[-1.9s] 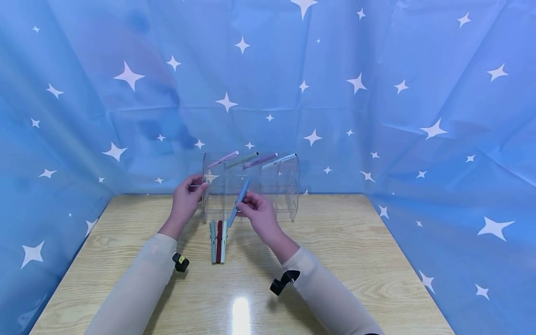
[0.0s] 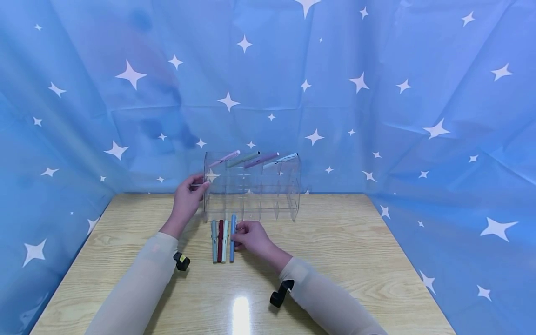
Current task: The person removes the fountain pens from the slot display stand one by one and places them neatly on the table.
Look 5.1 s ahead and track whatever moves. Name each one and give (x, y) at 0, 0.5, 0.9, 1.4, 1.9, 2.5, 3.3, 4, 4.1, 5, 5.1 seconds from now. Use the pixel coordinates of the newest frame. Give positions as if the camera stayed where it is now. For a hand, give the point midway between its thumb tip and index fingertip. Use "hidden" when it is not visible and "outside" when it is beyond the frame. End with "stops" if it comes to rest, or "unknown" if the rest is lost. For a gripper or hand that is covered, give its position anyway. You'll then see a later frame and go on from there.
right hand: (238, 234) (237, 234) (236, 235) (236, 235) (236, 236) (249, 222) (297, 168) (291, 159) (289, 159) stops

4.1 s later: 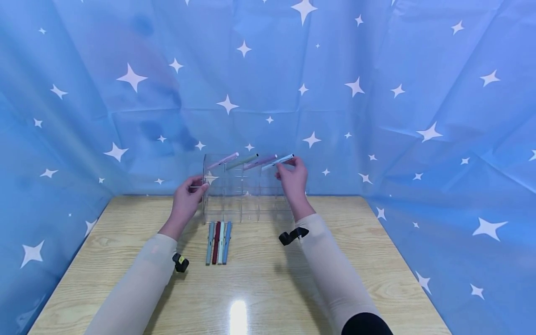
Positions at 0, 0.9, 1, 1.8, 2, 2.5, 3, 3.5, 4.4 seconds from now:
pale sky-blue fountain pen: (278, 162) (277, 161) (277, 161) (296, 158) (297, 159) (295, 168) (284, 182) (273, 201) (259, 219)
right hand: (287, 161) (283, 161) (283, 160) (302, 157) (305, 157) (300, 163) (288, 176) (277, 195) (263, 215)

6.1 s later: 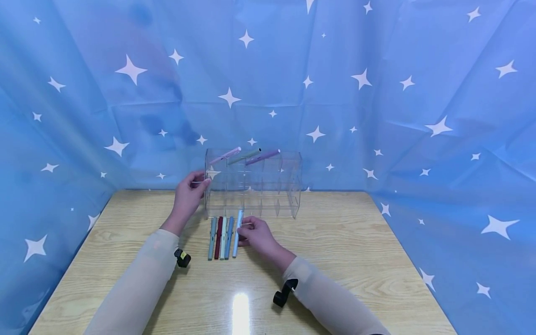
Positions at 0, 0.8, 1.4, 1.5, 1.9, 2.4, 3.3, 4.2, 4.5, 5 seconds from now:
right hand: (244, 227) (243, 227) (243, 228) (243, 228) (244, 228) (247, 228) (269, 189) (273, 152) (273, 149) (276, 147)

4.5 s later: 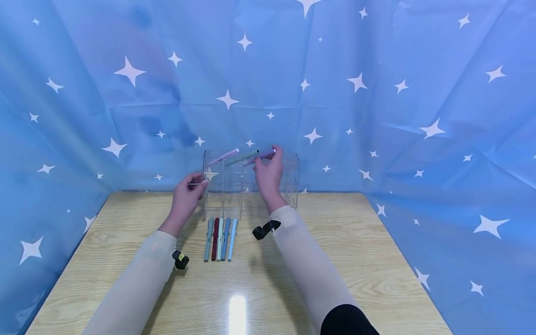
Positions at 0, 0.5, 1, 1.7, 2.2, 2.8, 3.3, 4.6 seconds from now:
purple fountain pen: (260, 157) (263, 155) (278, 148) (288, 159) (281, 172) (271, 189) (263, 201) (246, 231)
right hand: (271, 150) (273, 148) (295, 142) (306, 149) (297, 160) (285, 174) (273, 185) (253, 216)

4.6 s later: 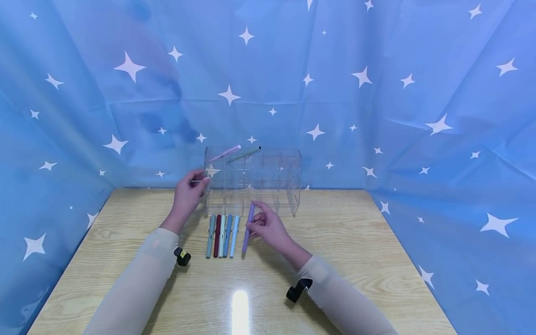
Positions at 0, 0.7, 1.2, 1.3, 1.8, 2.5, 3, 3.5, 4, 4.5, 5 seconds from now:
purple fountain pen: (248, 228) (243, 235) stops
right hand: (255, 213) (249, 221) (247, 223) (247, 223) (247, 224) (248, 225) (255, 208) (268, 170) (265, 153) (259, 150) (258, 146)

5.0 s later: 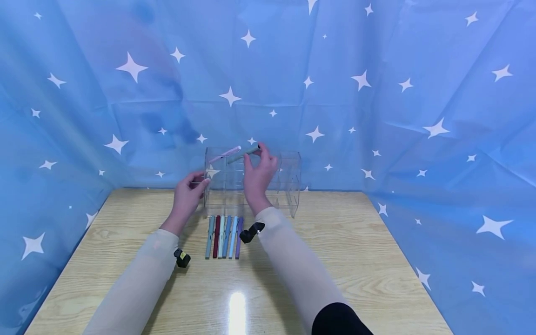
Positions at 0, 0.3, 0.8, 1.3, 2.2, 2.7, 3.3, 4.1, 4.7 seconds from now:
sage green fountain pen: (244, 154) (243, 154) (246, 153) (263, 146) (267, 156) (268, 167) (264, 182) (255, 205) (252, 221)
right hand: (258, 148) (257, 146) (261, 143) (279, 139) (283, 145) (282, 155) (276, 170) (266, 190) (260, 206)

